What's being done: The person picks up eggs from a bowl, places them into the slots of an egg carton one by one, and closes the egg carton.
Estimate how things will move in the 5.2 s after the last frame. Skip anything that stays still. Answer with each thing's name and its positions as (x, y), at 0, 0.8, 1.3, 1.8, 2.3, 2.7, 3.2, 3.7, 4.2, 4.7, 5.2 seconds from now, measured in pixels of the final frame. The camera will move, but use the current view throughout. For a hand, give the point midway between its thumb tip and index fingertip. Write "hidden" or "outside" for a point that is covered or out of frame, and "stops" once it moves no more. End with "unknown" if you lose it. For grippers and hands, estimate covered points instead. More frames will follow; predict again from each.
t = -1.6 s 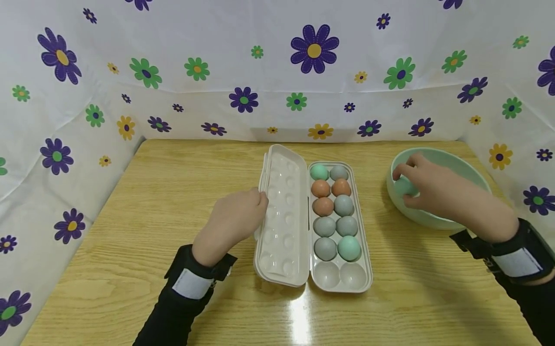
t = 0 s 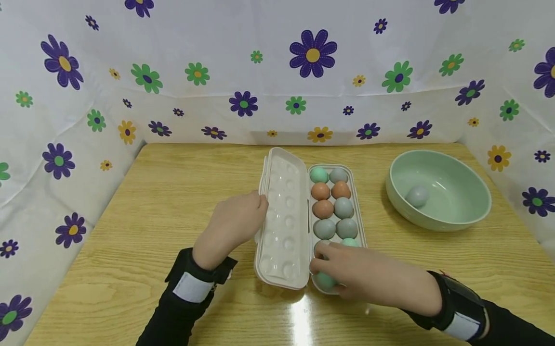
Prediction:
gray egg: (418, 196) (418, 196) (418, 196) (418, 196) (418, 196) (418, 196) (414, 191) (419, 193) (418, 192) (416, 183) (415, 182)
right hand: (316, 276) (314, 274) (318, 267) (343, 223) (380, 175) (388, 171) (395, 190) (400, 192) (400, 192) (397, 183) (395, 183)

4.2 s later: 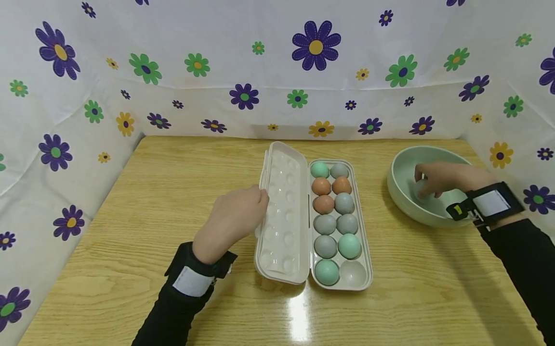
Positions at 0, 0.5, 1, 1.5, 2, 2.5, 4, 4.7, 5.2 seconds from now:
gray egg: (422, 189) (421, 179) (420, 179) (417, 182) (402, 194) (378, 226) (356, 275) (356, 275) hidden
white plastic egg carton: (310, 219) (311, 219) (311, 218) (311, 219) (311, 219) (310, 219) (314, 219) (341, 218) hidden
left hand: (255, 199) (255, 199) (254, 199) (254, 199) (255, 199) (254, 199) (267, 185) (332, 204) unknown
right hand: (401, 189) (399, 180) (396, 179) (394, 181) (378, 195) (355, 227) (355, 220) (375, 195) unknown

